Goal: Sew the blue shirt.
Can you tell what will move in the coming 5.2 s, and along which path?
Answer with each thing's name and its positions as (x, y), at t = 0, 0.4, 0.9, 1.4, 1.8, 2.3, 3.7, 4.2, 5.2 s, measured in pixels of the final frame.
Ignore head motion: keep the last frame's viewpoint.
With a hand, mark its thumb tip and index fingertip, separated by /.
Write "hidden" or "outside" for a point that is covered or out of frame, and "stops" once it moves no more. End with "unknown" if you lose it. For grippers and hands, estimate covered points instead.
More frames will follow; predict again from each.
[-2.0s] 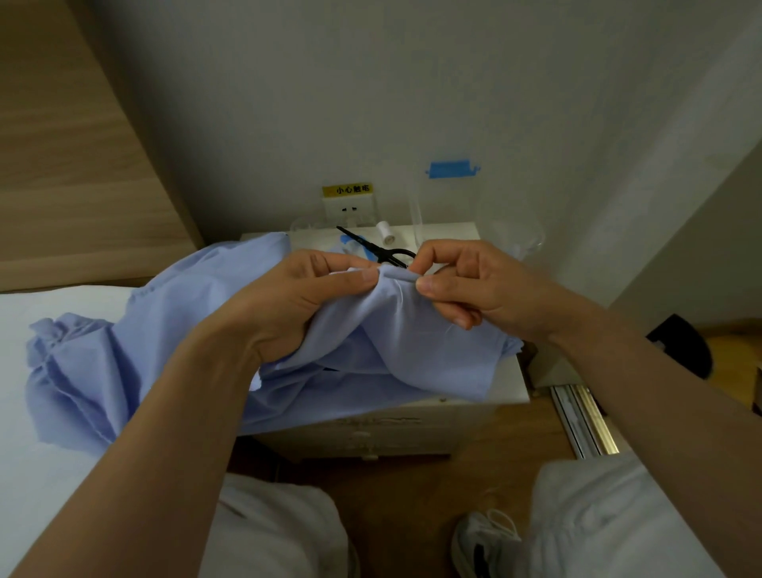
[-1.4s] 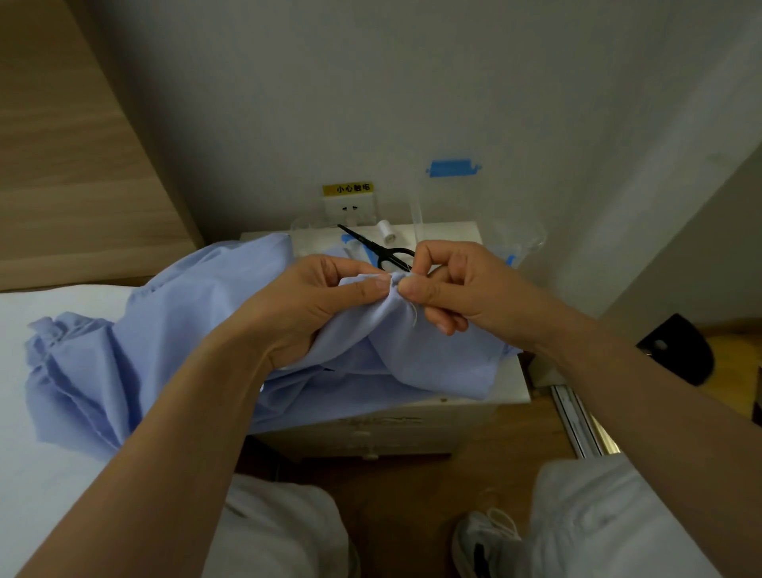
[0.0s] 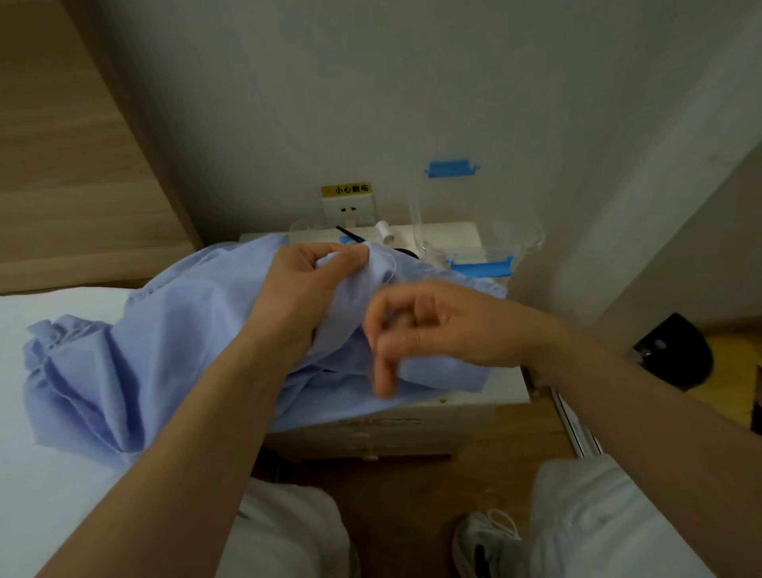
light blue shirt: (327, 334) (329, 334) (331, 334) (334, 334) (329, 339) (324, 350) (328, 336) stops
sewing needle with white thread: hidden hidden (412, 256) (434, 248) (438, 238) hidden (439, 236) (438, 238) hidden
left hand: (361, 245)/(372, 269) (362, 244)/(377, 260) (373, 248)/(385, 258) (394, 254)/(400, 263) (368, 277)/(362, 249) (366, 317)/(353, 294) (347, 238)/(375, 242) (383, 258)/(393, 263) (362, 247)/(372, 258)
right hand: (379, 348)/(374, 354) (387, 278)/(392, 280) (403, 255)/(404, 265) (402, 253)/(397, 234) (415, 260)/(437, 273) (423, 258)/(445, 270) (406, 263)/(404, 270) (404, 266)/(404, 271) (417, 268)/(393, 260)

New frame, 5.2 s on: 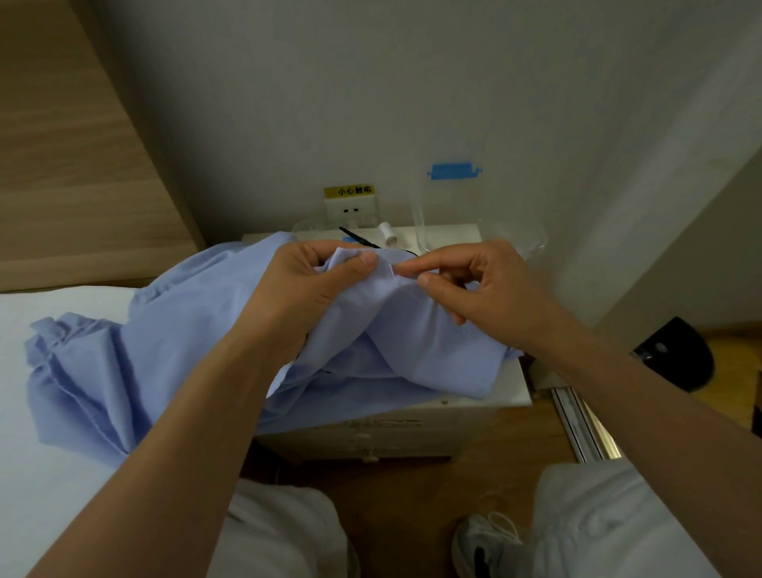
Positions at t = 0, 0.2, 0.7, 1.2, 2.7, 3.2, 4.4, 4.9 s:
sewing needle with white thread: hidden hidden (413, 284) (413, 284) (394, 278) (376, 262) hidden (391, 272)
left hand: (366, 248)/(376, 260) (365, 250)/(373, 258) (374, 256)/(385, 258) (377, 258)/(388, 266) (387, 274)/(398, 282) (386, 266)/(403, 274) (358, 245)/(368, 265) (375, 253)/(374, 266)
right hand: (420, 269)/(397, 262) (422, 272)/(396, 265) (428, 285)/(400, 242) (424, 284)/(412, 285) (404, 274)/(411, 289) (406, 271)/(398, 266) (380, 310)/(383, 309) (388, 274)/(392, 284)

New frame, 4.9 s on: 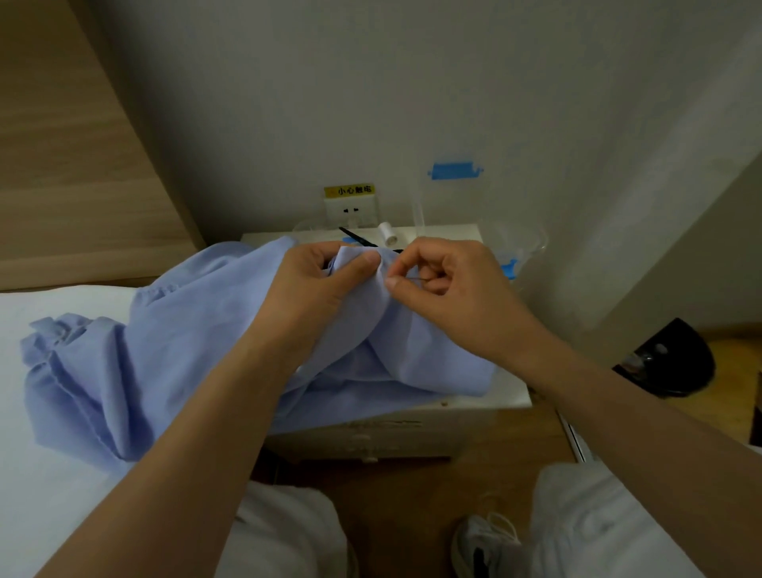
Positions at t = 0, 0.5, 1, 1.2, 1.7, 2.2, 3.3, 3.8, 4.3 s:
sewing needle with white thread: (391, 273) (428, 252) (417, 266) (418, 267) (413, 283) (408, 278) (399, 265) (401, 331) (403, 411)
left hand: (375, 253)/(374, 266) (368, 246)/(373, 260) (364, 249)/(377, 260) (371, 254)/(376, 267) (378, 262)/(389, 263) (377, 263)/(395, 280) (384, 266)/(401, 277) (390, 265)/(401, 284) (365, 245)/(374, 267)
right hand: (388, 275)/(392, 285) (420, 254)/(406, 254) (416, 263)/(389, 252) (421, 266)/(390, 258) (418, 283)/(403, 286) (419, 277)/(411, 287) (410, 267)/(396, 260) (393, 268)/(394, 263) (404, 423)/(401, 437)

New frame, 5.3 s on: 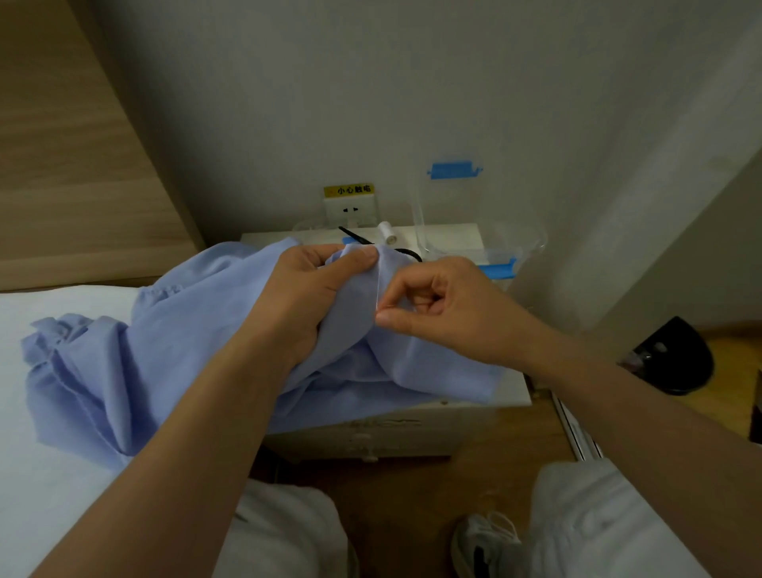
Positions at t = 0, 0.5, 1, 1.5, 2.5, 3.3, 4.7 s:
sewing needle with white thread: (377, 303) (390, 295) (403, 289) (414, 283) (406, 275) (397, 268) (393, 417)
left hand: (367, 245)/(377, 271) (368, 247)/(376, 259) (367, 249)/(380, 258) (376, 254)/(388, 260) (376, 260)/(392, 277) (380, 258)/(396, 271) (358, 240)/(362, 266)
right hand: (378, 312)/(384, 316) (415, 263)/(390, 257) (419, 267)/(387, 261) (421, 283)/(389, 248) (418, 277)/(413, 283) (405, 267)/(408, 280) (407, 429)/(400, 439)

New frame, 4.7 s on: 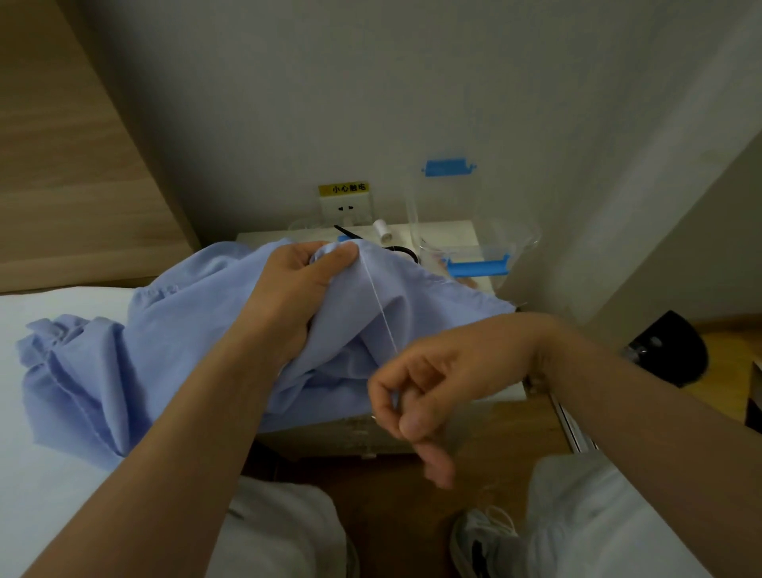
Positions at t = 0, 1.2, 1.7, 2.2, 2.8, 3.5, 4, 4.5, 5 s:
sewing needle with white thread: (387, 412) (414, 239) hidden hidden (400, 284) (398, 274) (395, 275) (388, 268) (387, 268)
left hand: (352, 238)/(356, 264) (363, 245)/(373, 263) (365, 249)/(376, 263) (366, 249)/(374, 266) (375, 259)/(376, 268) (368, 265)/(392, 275) (366, 270)/(385, 278) (369, 269)/(384, 276) (377, 265)/(390, 277)
right hand: (401, 424)/(394, 434) (421, 244)/(407, 237) (412, 259)/(386, 260) (411, 265)/(386, 266) (405, 280)/(402, 291) (409, 271)/(396, 279) (406, 273)/(391, 280) (397, 265)/(399, 283) (395, 264)/(393, 272)

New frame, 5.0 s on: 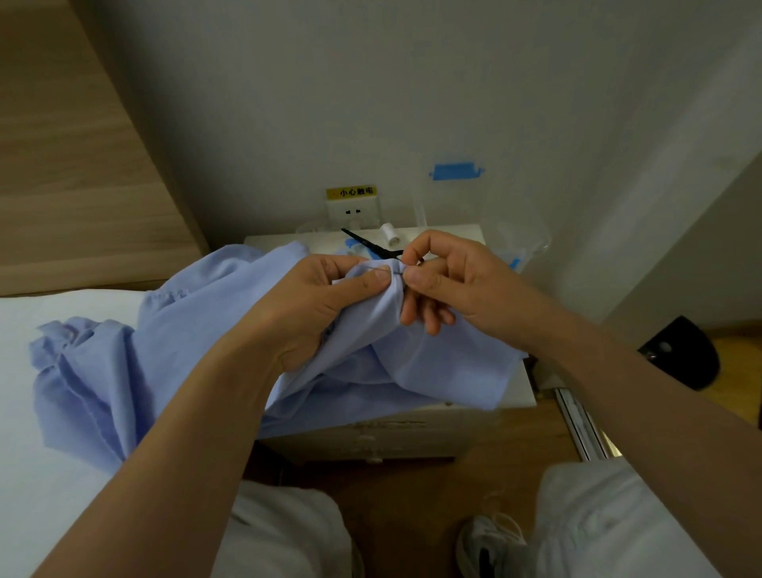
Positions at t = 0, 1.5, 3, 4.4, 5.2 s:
left hand: (387, 270)/(399, 281) (363, 246)/(374, 273) (372, 257)/(386, 268) (374, 269)/(387, 289) (383, 263)/(403, 284)
right hand: (404, 269)/(402, 277) (396, 281)/(391, 289) (413, 268)/(394, 264) (414, 279)/(404, 278) (411, 271)/(403, 279)

